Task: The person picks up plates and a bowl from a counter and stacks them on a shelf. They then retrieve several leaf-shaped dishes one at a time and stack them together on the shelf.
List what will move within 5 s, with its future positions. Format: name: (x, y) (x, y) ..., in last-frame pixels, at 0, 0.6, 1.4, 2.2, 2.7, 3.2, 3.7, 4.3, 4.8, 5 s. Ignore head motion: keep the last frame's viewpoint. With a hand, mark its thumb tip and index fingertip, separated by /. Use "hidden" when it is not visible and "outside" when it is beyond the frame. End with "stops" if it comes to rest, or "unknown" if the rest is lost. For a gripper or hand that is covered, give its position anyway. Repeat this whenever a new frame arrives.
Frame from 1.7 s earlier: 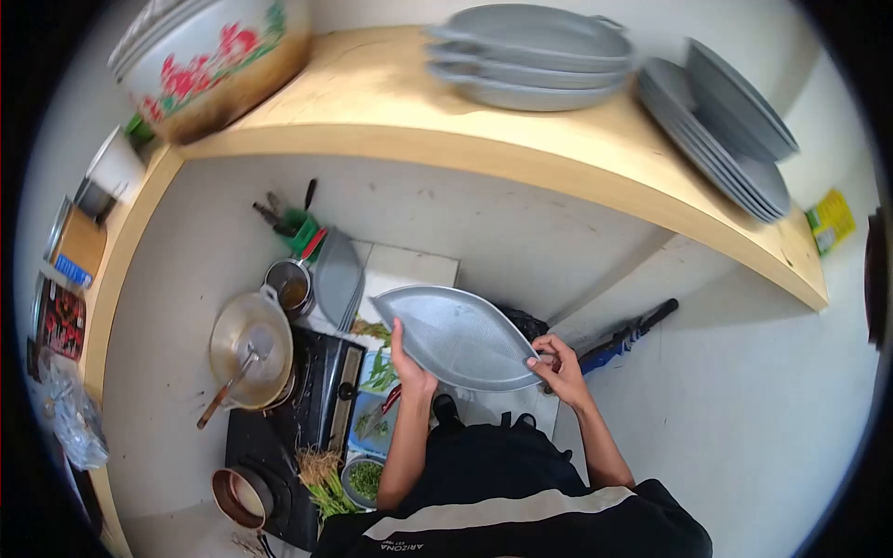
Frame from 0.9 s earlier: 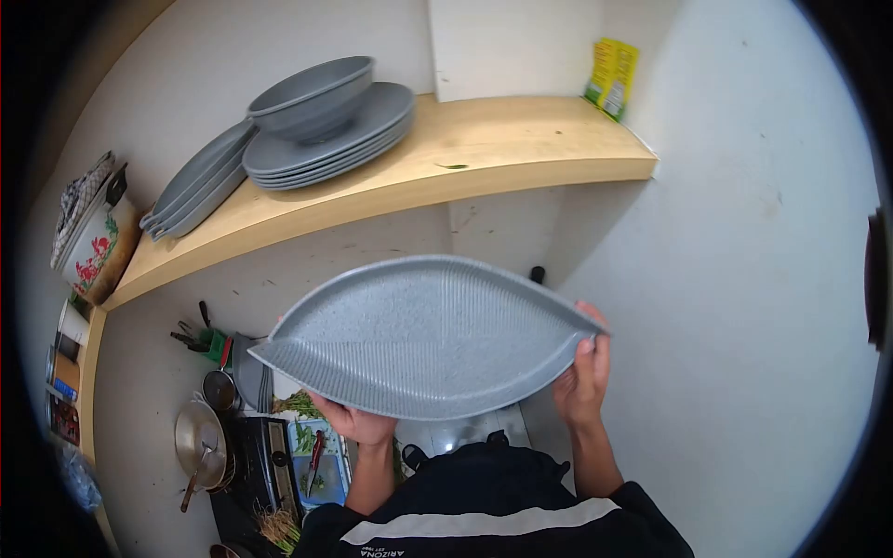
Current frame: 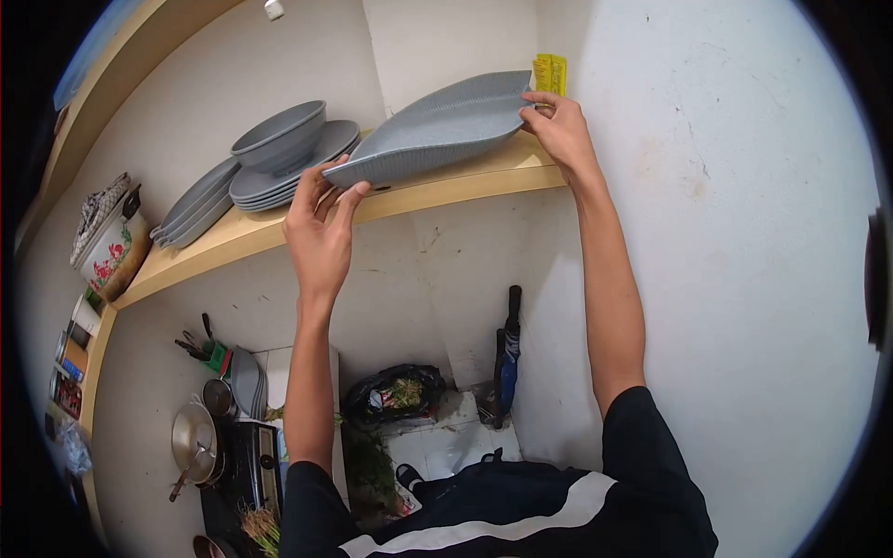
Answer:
gray leaf-shaped dish: (435, 131) (443, 135) (427, 149) stops
gray leaf-shaped dish: (246, 381) (246, 381) (246, 381) (246, 381) (246, 381) (246, 381) (249, 382) (237, 381) (256, 391) (271, 393)
left hand: (358, 178)/(343, 158) (367, 169)/(350, 155) (349, 323)/(333, 303) (259, 422)/(264, 418) (239, 424)/(246, 422) (237, 407)/(247, 411) (237, 413)/(249, 410) (233, 410)/(247, 407) (226, 385)/(242, 380) (232, 375)/(246, 373)
right hand: (523, 108)/(524, 93) (521, 119)/(518, 110) (469, 327)/(465, 328) (322, 400)/(319, 402) (278, 398)/(278, 401) (248, 391)/(259, 396) (253, 402)/(264, 404) (241, 392)/(252, 401) (277, 402)/(286, 405) (306, 404)/(313, 402)

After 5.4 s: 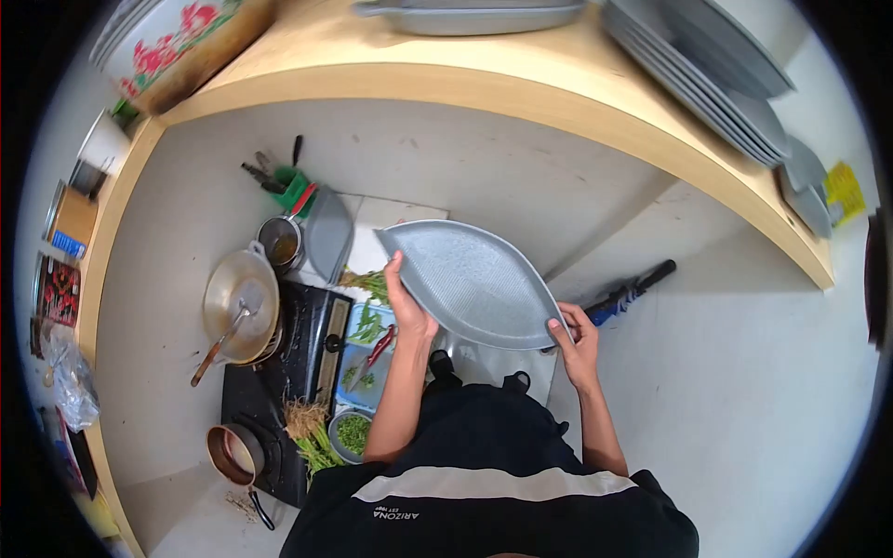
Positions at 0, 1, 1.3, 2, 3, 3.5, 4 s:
gray leaf-shaped dish: (472, 283) (778, 322) (853, 225) (829, 174) (814, 176) stops
left hand: (392, 247)/(415, 227) (765, 372)/(760, 312) (853, 275)/(849, 255) (848, 207)/(831, 194) (833, 194)/(814, 198) (795, 259)/(796, 202) (490, 281)/(488, 264)
right hand: (550, 319)/(552, 304) (818, 383)/(828, 347) unknown

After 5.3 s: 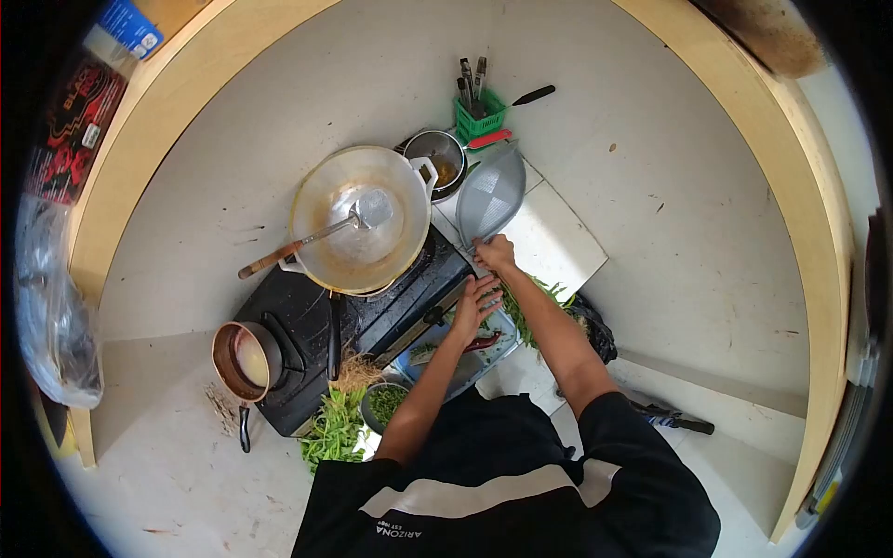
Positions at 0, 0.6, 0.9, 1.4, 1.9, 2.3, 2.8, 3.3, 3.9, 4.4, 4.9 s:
gray leaf-shaped dish: (490, 194) (494, 194) (505, 204) (547, 305) (622, 388) (693, 507) outside hidden hidden hidden hidden
left hand: (471, 271)/(492, 273) (462, 255)/(490, 257) (464, 225)/(505, 219) (493, 231)/(543, 230) (558, 327)/(623, 313) (674, 519)/(727, 498) unknown
right hand: (474, 234)/(478, 250) (482, 224)/(478, 244) (515, 232)/(507, 250) (572, 378)/(579, 388) (655, 433)/(656, 425) (695, 516)/(698, 508) outside unknown

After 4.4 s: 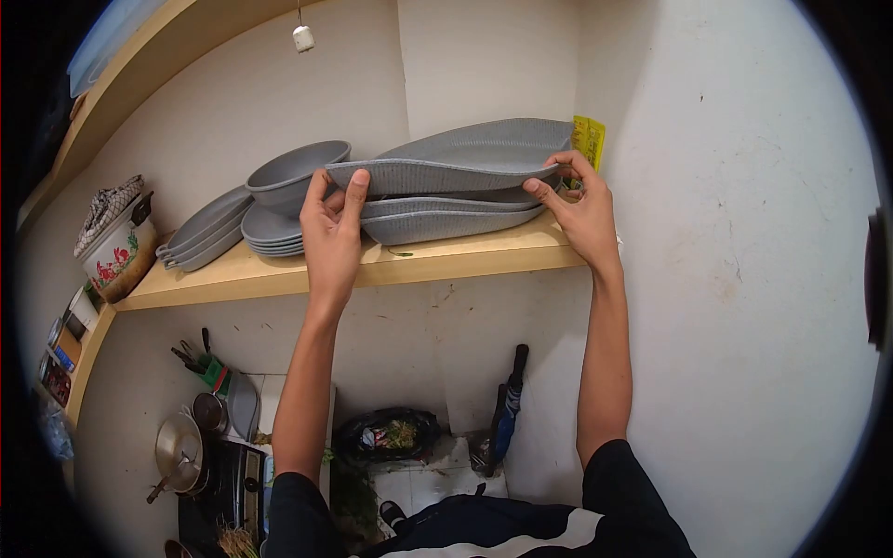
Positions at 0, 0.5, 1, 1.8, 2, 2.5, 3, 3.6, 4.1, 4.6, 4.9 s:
gray leaf-shaped dish: (458, 158) (462, 170) (465, 173) (458, 179) stops
left hand: (364, 165)/(357, 171) (371, 180)/(369, 195) (372, 186)/(368, 206) (346, 261)/(307, 218) (331, 345)/(307, 304) (270, 438)/(257, 425) (237, 462)/(237, 458) (243, 441)/(256, 440) (244, 439)/(257, 434) (235, 426)/(246, 424) (240, 427)/(244, 429)
right hand: (526, 179)/(549, 169) (527, 190)/(546, 178) (530, 193)/(549, 182) (560, 239)/(564, 212) (469, 352)/(461, 344) (353, 441)/(352, 442) (279, 461)/(277, 461) (256, 426)/(258, 429) (243, 429)/(254, 428) (240, 421)/(253, 424) (238, 413)/(251, 418)

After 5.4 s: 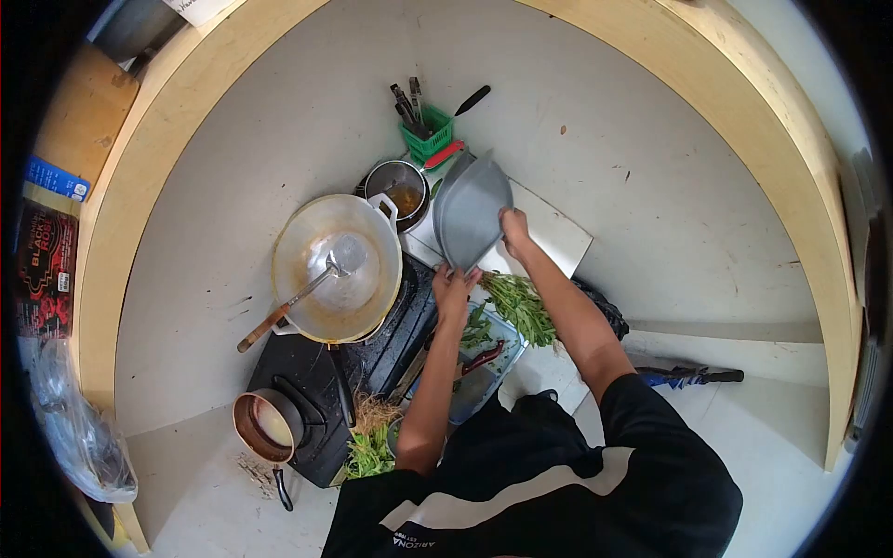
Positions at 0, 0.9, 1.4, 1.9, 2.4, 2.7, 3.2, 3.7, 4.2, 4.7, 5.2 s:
gray leaf-shaped dish: (474, 212) (590, 349) (736, 455) (774, 502) hidden hidden hidden hidden hidden hidden hidden
left hand: (460, 265)/(459, 256) (530, 372)/(509, 339) (721, 481)/(737, 413) (761, 519)/(779, 482) unknown
right hand: (500, 207)/(497, 207) (664, 348)/(660, 330) (758, 480)/(761, 463) (778, 533)/(792, 506) unknown

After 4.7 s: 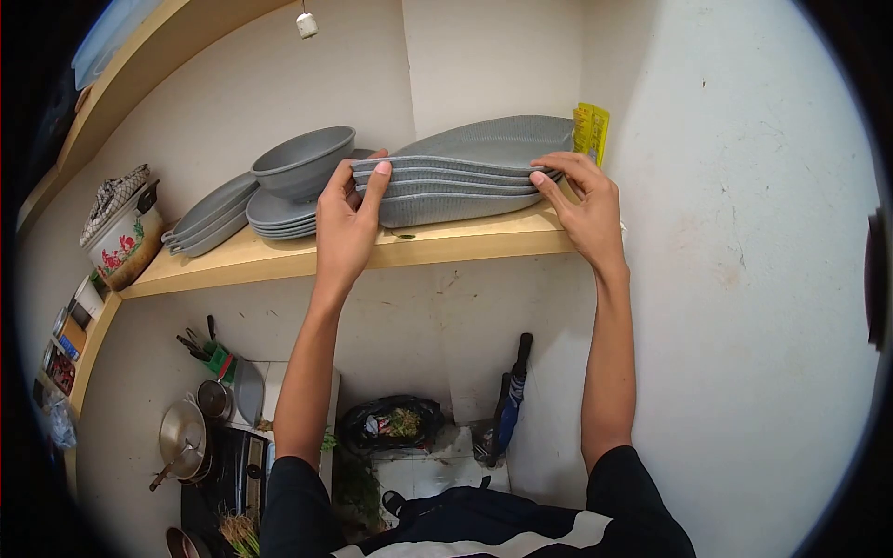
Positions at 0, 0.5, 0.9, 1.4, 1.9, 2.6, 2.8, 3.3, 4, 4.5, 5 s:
gray leaf-shaped dish: (248, 391) (248, 391) (248, 391) (248, 391) (248, 391) (250, 392) (251, 393) (250, 384) (260, 394) (247, 398) (318, 394)
left hand: (387, 160)/(386, 163) (377, 193)/(364, 174) (335, 357)/(333, 336) (270, 436)/(270, 428) (246, 448)/(255, 445) (249, 443)/(261, 442) (254, 442)/(266, 442) (249, 417)/(266, 412) (220, 388)/(232, 383) (184, 411)/(200, 390) (221, 420)/(237, 386)
right hand: (537, 172)/(541, 165) (532, 185)/(538, 166) (442, 358)/(439, 347) (333, 427)/(328, 424) (284, 431)/(284, 434) (254, 418)/(261, 417) (254, 417)/(262, 420) (254, 388)/(263, 396) (287, 388)/(293, 386) (284, 373)/(287, 370) (391, 365)/(397, 362)

